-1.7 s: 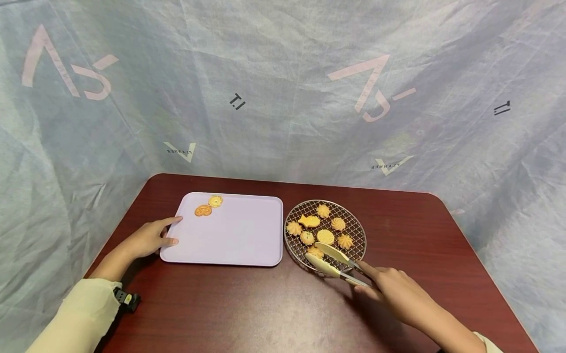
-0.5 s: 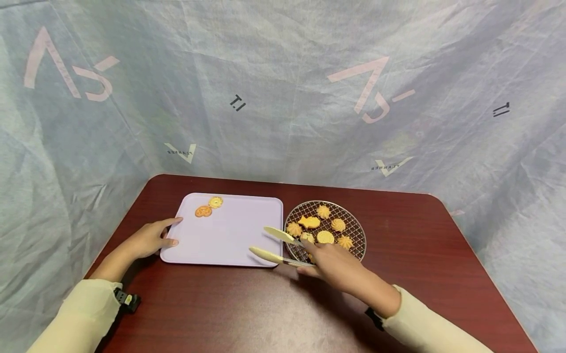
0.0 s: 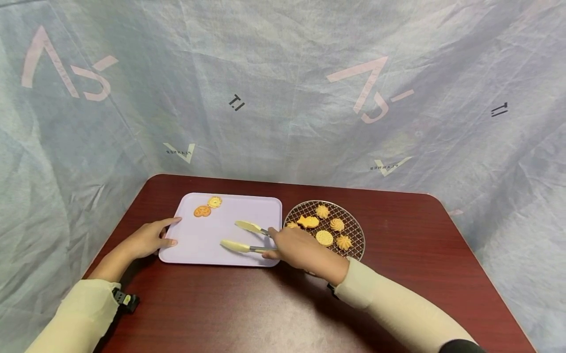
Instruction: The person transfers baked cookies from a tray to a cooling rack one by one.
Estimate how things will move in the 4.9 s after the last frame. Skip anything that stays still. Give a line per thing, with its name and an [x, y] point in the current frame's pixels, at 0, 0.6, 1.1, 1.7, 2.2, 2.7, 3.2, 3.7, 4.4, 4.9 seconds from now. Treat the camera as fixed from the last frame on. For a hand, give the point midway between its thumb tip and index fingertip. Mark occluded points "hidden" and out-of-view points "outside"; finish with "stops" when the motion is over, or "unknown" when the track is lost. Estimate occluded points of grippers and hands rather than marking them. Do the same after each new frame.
metal tongs with cream tips: [254, 239] [219, 220] [218, 219] [242, 236] [245, 235] [271, 216] [315, 211] [348, 212] [355, 217] [356, 212]
orange pretzel-shaped cookie: [203, 211] [203, 211] [204, 212] [227, 229] [229, 227] hidden hidden hidden [337, 213] [338, 211]
right hand: [267, 248] [234, 229] [232, 229] [254, 244] [256, 243] [278, 223] [322, 219] [354, 220] [363, 223] [362, 218]

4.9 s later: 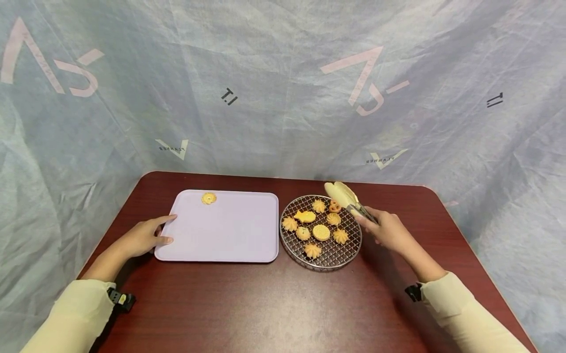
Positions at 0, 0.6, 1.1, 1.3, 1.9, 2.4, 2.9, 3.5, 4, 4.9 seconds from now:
metal tongs with cream tips: [353, 206] [280, 223] [244, 216] [230, 211] [219, 208] [224, 213] [241, 224] [264, 230] [278, 229] [302, 223]
round yellow swirl cookie: [209, 198] [209, 198] [209, 198] [209, 198] [206, 198] [209, 204] [220, 214] [240, 218] [254, 215] [280, 206]
right hand: [359, 212] [290, 228] [256, 225] [243, 220] [230, 220] [237, 224] [253, 234] [274, 240] [288, 236] [312, 228]

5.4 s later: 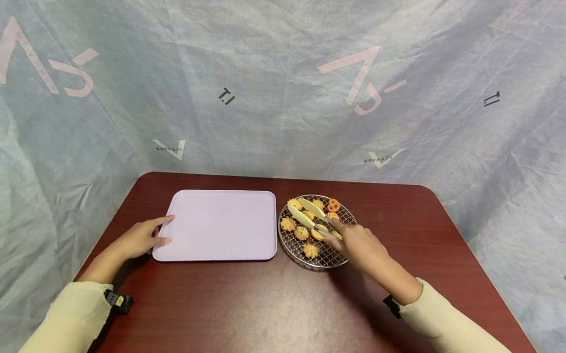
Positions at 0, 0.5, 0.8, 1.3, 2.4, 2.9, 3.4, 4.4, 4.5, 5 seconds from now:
metal tongs with cream tips: [318, 222] [339, 229] [346, 237] [358, 262] [363, 270] [365, 264] [378, 251] [394, 232] [394, 231] [392, 227]
round yellow swirl cookie: [294, 204] [313, 208] [319, 216] [329, 241] [329, 251] stops
right hand: [327, 228] [348, 238] [358, 247] [370, 275] [374, 282] [377, 276] [384, 265] [402, 243] [402, 241] [399, 237]

